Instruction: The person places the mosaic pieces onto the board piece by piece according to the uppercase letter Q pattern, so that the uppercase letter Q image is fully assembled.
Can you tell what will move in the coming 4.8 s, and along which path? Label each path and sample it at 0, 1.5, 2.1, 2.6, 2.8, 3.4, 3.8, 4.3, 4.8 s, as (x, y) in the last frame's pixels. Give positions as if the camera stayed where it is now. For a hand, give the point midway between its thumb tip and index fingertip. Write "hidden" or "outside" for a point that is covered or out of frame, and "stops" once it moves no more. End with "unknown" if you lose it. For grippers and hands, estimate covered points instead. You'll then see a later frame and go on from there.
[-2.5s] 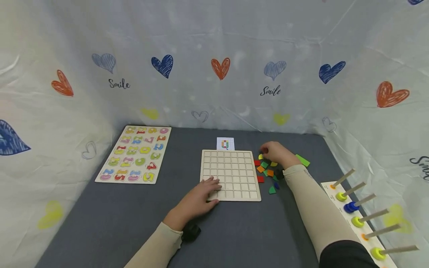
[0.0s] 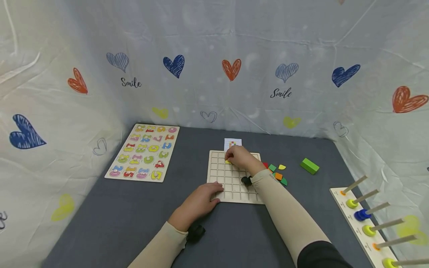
red square mosaic piece: (266, 165) (265, 164) (235, 158) stops
right hand: (225, 160) (264, 163) (236, 157) (234, 159) (234, 160) (234, 161) (259, 155) (278, 167) (280, 168)

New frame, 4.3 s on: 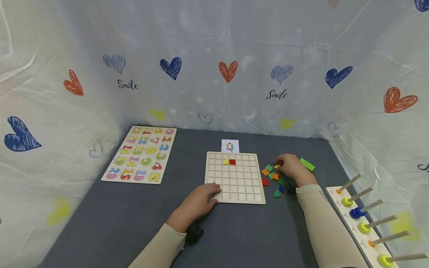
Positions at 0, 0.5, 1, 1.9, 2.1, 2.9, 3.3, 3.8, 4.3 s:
yellow quarter-circle mosaic piece: (277, 166) (278, 166) (264, 151) (239, 162) stops
green square mosaic piece: (269, 167) (269, 167) (269, 167) (269, 167) (269, 167) (269, 167) (268, 167) (268, 166) (241, 162)
right hand: (275, 167) (277, 168) (259, 153) (238, 161) (238, 162) (257, 153) (269, 166) (268, 167) (243, 162)

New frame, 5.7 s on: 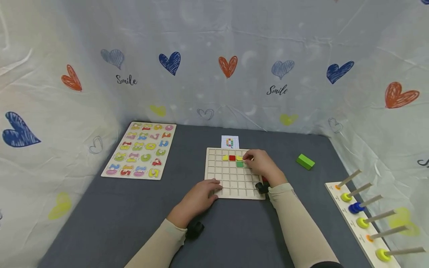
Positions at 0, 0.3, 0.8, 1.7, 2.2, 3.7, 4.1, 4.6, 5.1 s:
green square mosaic piece: (270, 172) (270, 172) (271, 172) (272, 171) (251, 160) (239, 170) stops
orange square mosaic piece: (276, 174) (276, 174) (276, 174) (276, 174) (276, 174) (276, 174) (276, 174) (284, 177) (285, 177)
right hand: (243, 161) (266, 159) (268, 171) (270, 172) (250, 159) (238, 170) (247, 164) (283, 173) (285, 177)

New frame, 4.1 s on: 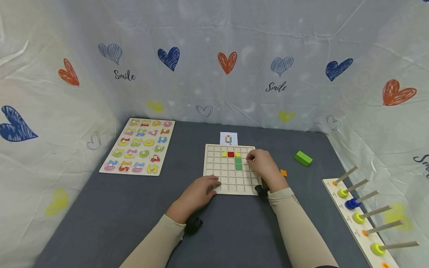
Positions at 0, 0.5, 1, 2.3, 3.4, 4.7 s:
orange square mosaic piece: (284, 173) (283, 173) (284, 173) (223, 159) stops
right hand: (246, 161) (281, 170) (283, 174) (222, 156) (234, 155) (258, 158)

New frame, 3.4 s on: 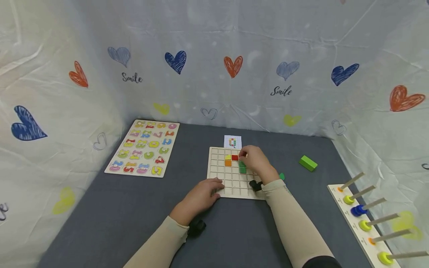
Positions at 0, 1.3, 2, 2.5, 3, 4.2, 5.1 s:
orange square mosaic piece: hidden (264, 162) (228, 168) stops
green quarter-circle mosaic piece: (282, 176) (282, 176) (282, 176) (282, 176) (282, 176) (278, 172) (228, 176)
right hand: (238, 158) (262, 162) (227, 166) (226, 167) (228, 168) (272, 171) (226, 179)

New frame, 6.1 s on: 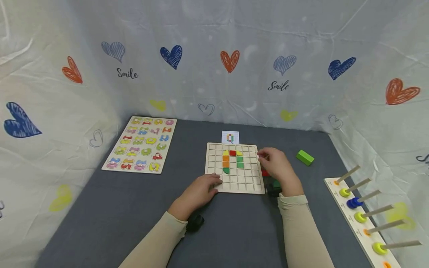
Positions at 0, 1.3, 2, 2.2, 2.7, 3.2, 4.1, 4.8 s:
red square mosaic piece: (265, 173) (234, 168) stops
green quarter-circle mosaic piece: (276, 184) (276, 184) (276, 184) (276, 184) (276, 184) (275, 184) (242, 171) (240, 171)
right hand: (256, 158) (235, 166) (233, 171) (233, 171) (277, 171) (274, 184) (242, 171) (242, 170)

